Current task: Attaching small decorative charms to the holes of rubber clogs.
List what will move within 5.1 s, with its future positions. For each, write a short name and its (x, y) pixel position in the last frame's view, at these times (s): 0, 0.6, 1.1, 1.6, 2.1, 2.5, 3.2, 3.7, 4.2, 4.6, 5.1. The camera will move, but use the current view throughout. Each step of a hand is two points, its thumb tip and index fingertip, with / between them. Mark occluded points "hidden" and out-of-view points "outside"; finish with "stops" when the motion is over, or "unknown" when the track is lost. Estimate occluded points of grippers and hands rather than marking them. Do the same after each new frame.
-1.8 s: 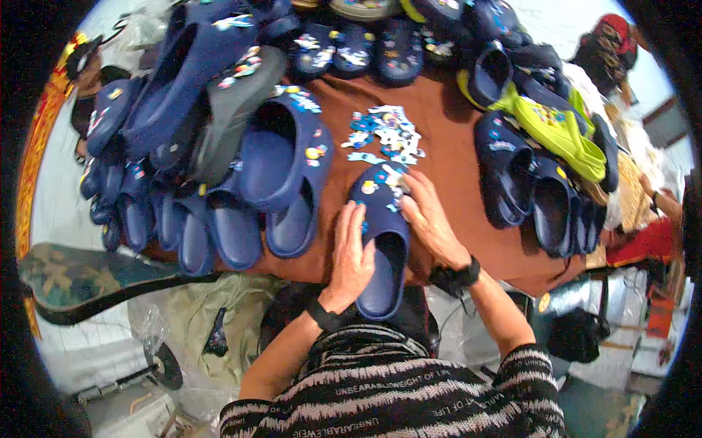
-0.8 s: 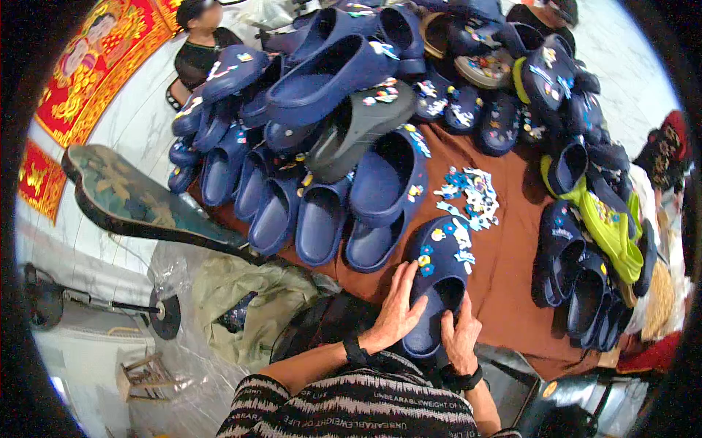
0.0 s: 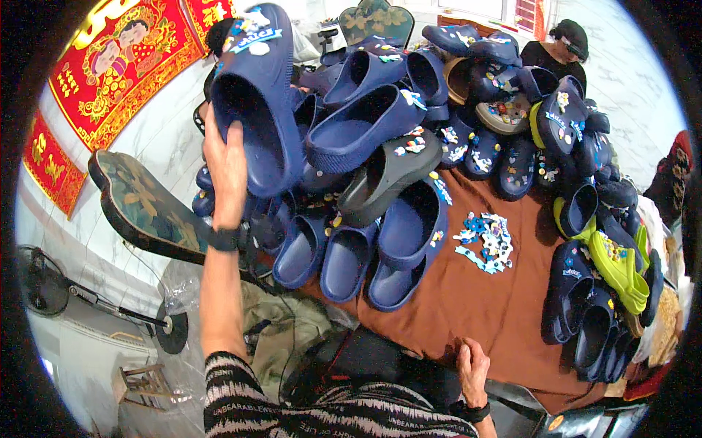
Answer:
navy clog with flower and Alice charms: (257, 101) (308, 107) (321, 94) stops
lime green clog: (619, 272) (619, 272) (619, 272) (619, 272) (619, 272) (619, 272) (619, 272) (611, 273) (593, 286) (524, 321) (467, 330)
left hand: (241, 124)/(223, 99) (290, 104)/(279, 82) (271, 133)/(261, 116) (340, 268)/(345, 251) (444, 335)/(454, 330) (441, 336)/(452, 332) (550, 290)/(549, 260) (542, 319)/(552, 284) (552, 322)/(553, 295) (483, 304)/(490, 297) (446, 323)/(436, 294)
right hand: (465, 347)/(465, 341) (459, 347)/(460, 346) (453, 344)/(453, 344) (514, 341)/(513, 340) (597, 322)/(604, 316) (583, 343)/(597, 334) (583, 345)/(595, 336) (617, 282)/(628, 280) (587, 310)/(596, 318) (517, 344)/(521, 353) (474, 348)/(480, 344)

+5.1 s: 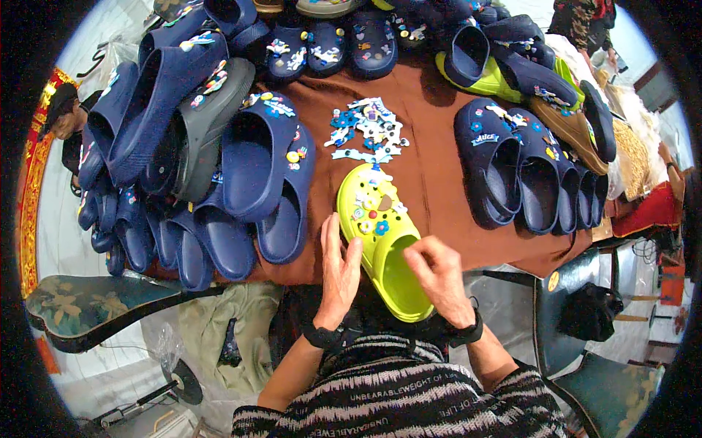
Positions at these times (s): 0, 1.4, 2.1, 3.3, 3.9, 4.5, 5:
lime green clog: (384, 241) (363, 249) stops
right hand: (403, 257)/(409, 249) (362, 187)/(369, 180) (364, 199)/(383, 183) (359, 205)/(371, 189) (359, 216)/(366, 199) (355, 211)/(370, 195) (353, 203)/(370, 191)

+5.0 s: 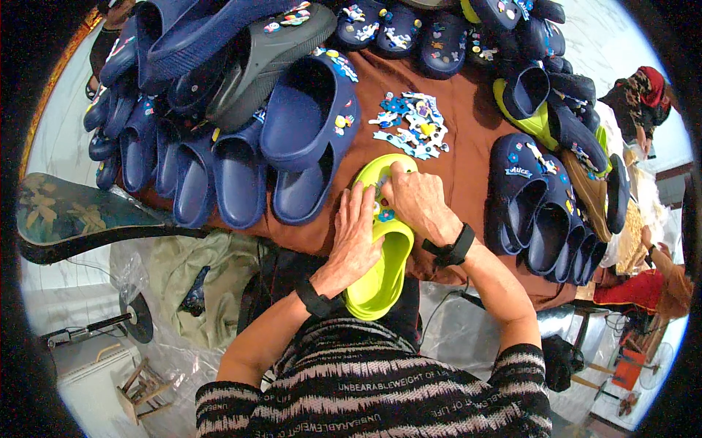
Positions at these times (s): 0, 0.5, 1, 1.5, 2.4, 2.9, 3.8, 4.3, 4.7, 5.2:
white flower charm: hidden (391, 196) (424, 117) hidden hidden hidden hidden hidden hidden hidden
white rabbit charm: hidden hidden hidden hidden hidden hidden (450, 132) (415, 174) (406, 175) (416, 166)
left hand: (377, 237)/(369, 187) (377, 237)/(367, 188) (377, 237)/(369, 186) (374, 237)/(368, 187) (379, 237)/(369, 190) (380, 240)/(378, 192) (391, 233)/(390, 201) (386, 193)/(375, 161) (384, 194)/(371, 163) (390, 186)/(378, 156)
right hand: (381, 188)/(400, 182) (384, 195)/(392, 188) (419, 123)/(426, 112) (392, 197)/(405, 191) (392, 190)/(398, 157) (421, 169)/(422, 155) (448, 138)/(454, 140) (423, 182)/(425, 173) (419, 185)/(417, 179) (424, 176)/(423, 170)

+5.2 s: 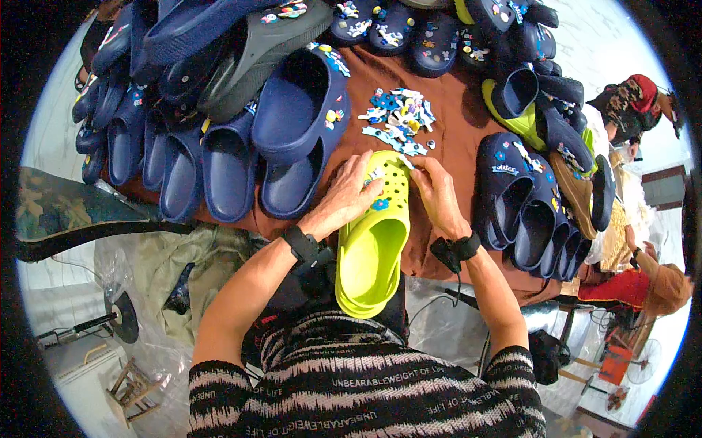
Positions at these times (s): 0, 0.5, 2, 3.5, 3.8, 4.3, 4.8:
white rabbit charm: (406, 162) (411, 159) (403, 161) (393, 172) stops
left hand: (380, 182)/(368, 152) (378, 166)/(367, 146) (366, 165)/(364, 149) (366, 154)/(373, 146) (367, 155)/(375, 147) (367, 153)/(375, 142) (389, 250)/(379, 204)
right hand: (414, 173)/(413, 166) (415, 170)/(417, 163) (406, 172)/(407, 162) (397, 173)/(400, 168) (389, 179)/(391, 173) (394, 173)/(396, 169) (401, 171)/(399, 162)

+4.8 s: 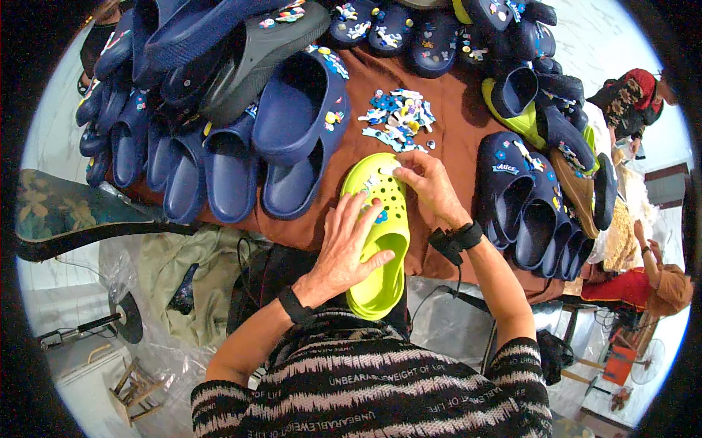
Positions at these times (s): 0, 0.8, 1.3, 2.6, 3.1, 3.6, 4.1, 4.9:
small round dark charm: (431, 145) (433, 155) (413, 168) (387, 163) (382, 172) (386, 165) stops
left hand: (388, 250)/(378, 203) (366, 232)/(374, 198) (369, 231)/(373, 197) unknown
right hand: (400, 171)/(398, 162) (429, 155)/(436, 155) (409, 168)/(416, 169) (391, 170)/(391, 165) (392, 183)/(388, 178) (395, 150)/(395, 147) (425, 148)/(425, 144) (426, 174)/(427, 168)

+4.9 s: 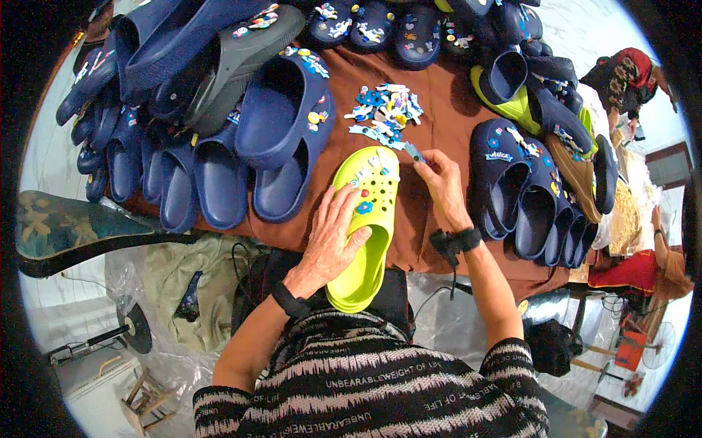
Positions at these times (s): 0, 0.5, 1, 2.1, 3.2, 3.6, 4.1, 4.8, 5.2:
blue lettered banner charm: (412, 151) (395, 175) (386, 177) (391, 181) hidden hidden hidden hidden hidden
blue flower charm: hidden hidden hidden (398, 138) (381, 176) (378, 173) (378, 178) (382, 177) (388, 175)
right hand: (417, 167)/(419, 161) (406, 189)/(407, 179) (400, 196)/(394, 182) (404, 141)/(403, 136) (384, 184)/(388, 184) (380, 183)/(389, 178) (381, 192)/(393, 185) (386, 181)/(388, 170) (392, 183)/(393, 174)

